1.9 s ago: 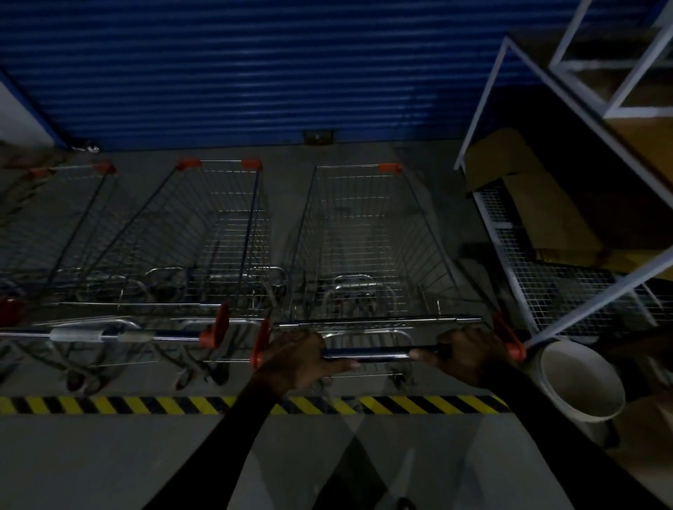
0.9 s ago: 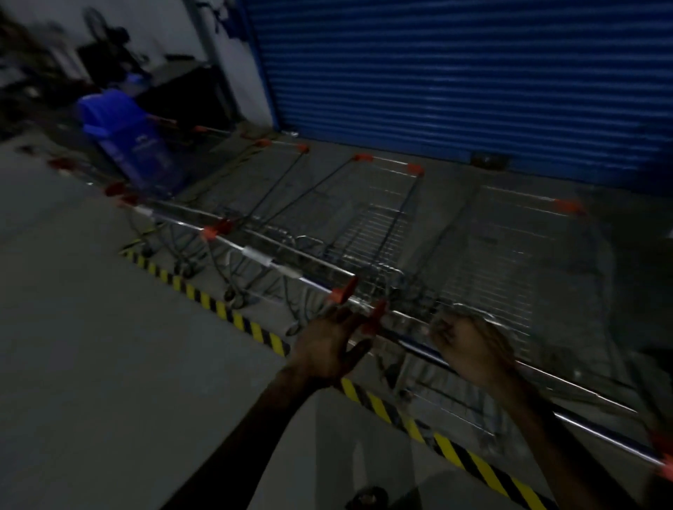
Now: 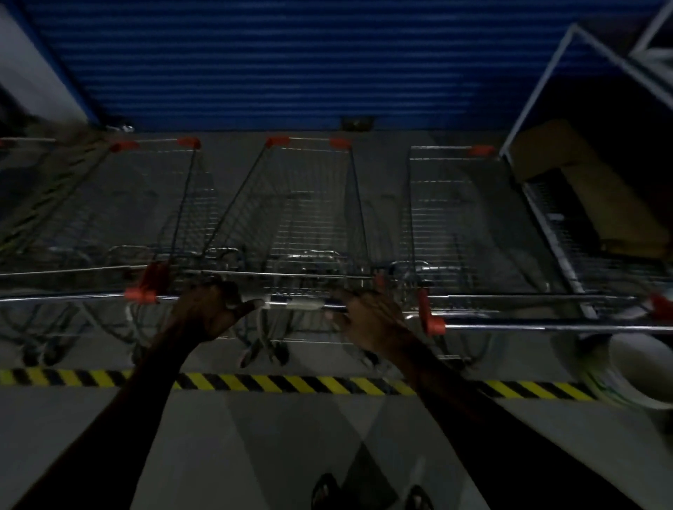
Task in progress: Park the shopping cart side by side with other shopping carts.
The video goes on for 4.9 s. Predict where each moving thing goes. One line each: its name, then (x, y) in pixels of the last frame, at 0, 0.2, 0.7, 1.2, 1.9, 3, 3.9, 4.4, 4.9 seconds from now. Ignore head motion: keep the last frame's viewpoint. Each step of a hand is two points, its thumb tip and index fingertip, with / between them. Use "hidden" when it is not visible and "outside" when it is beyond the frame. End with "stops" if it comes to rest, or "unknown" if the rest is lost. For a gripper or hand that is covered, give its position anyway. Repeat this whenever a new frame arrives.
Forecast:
wire shopping cart with two red front corners: (289, 237) (298, 237) (302, 243) (300, 245) (299, 246) (332, 237) stops
wire shopping cart with two red front corners: (121, 231) (121, 231) (121, 231) (121, 231) (121, 231) (121, 231) (135, 234) (131, 241) (136, 240)
left hand: (262, 303)/(235, 307) (267, 312)/(239, 312) (271, 318)/(242, 315) (271, 319)/(237, 328) (247, 312)/(242, 310) (58, 312)/(56, 325) outside outside outside
right hand: (332, 307)/(340, 290) (334, 317)/(348, 303) (342, 320)/(357, 314) (340, 327)/(354, 323) (344, 333)/(352, 323) (117, 308)/(118, 303) (45, 306)/(101, 297) (28, 315)/(91, 319) outside/(4, 309)

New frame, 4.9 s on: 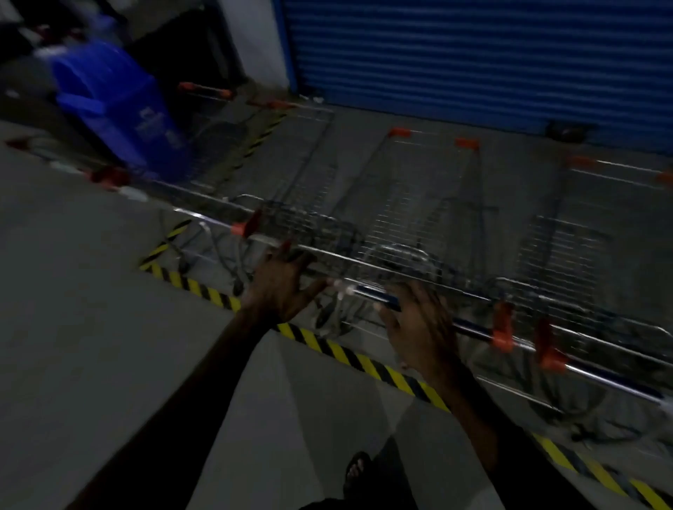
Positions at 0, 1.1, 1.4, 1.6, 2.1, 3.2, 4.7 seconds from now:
wire shopping cart with one red front corner: (268, 184) (246, 175) (253, 177) (254, 178) (249, 188) (250, 187) hidden
wire shopping cart with two red front corners: (179, 152) (179, 152) (179, 152) (179, 152) (179, 152) (179, 152) (184, 167)
left hand: (328, 278)/(314, 261) (146, 205)/(154, 199) (157, 199)/(152, 206) (162, 204)/(149, 205) (144, 213)/(137, 211) (137, 203)/(149, 203) (22, 156)/(30, 164)
right hand: (381, 303)/(389, 292) (201, 227)/(222, 220) (197, 211)/(226, 215) (195, 214)/(227, 224) (184, 226)/(205, 241) (186, 214)/(207, 228) (53, 169)/(81, 181)

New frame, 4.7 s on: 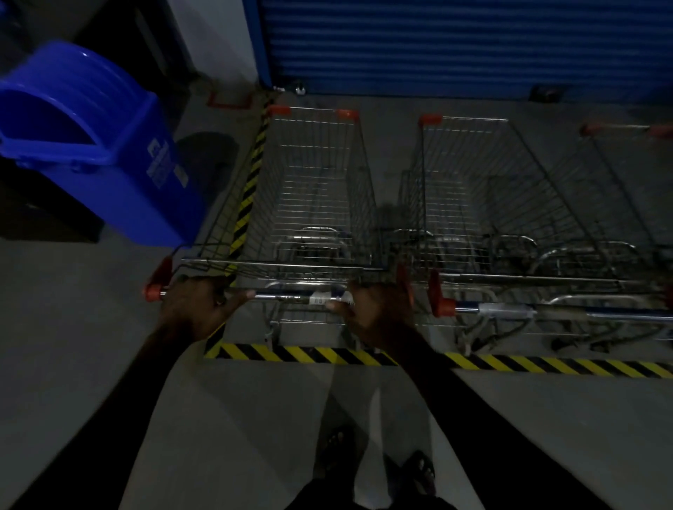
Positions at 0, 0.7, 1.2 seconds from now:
left hand: (247, 290)/(226, 296) (251, 288)/(225, 302) (329, 293)/(313, 277)
right hand: (332, 296)/(355, 298) (335, 305)/(353, 293) (395, 290)/(395, 285)

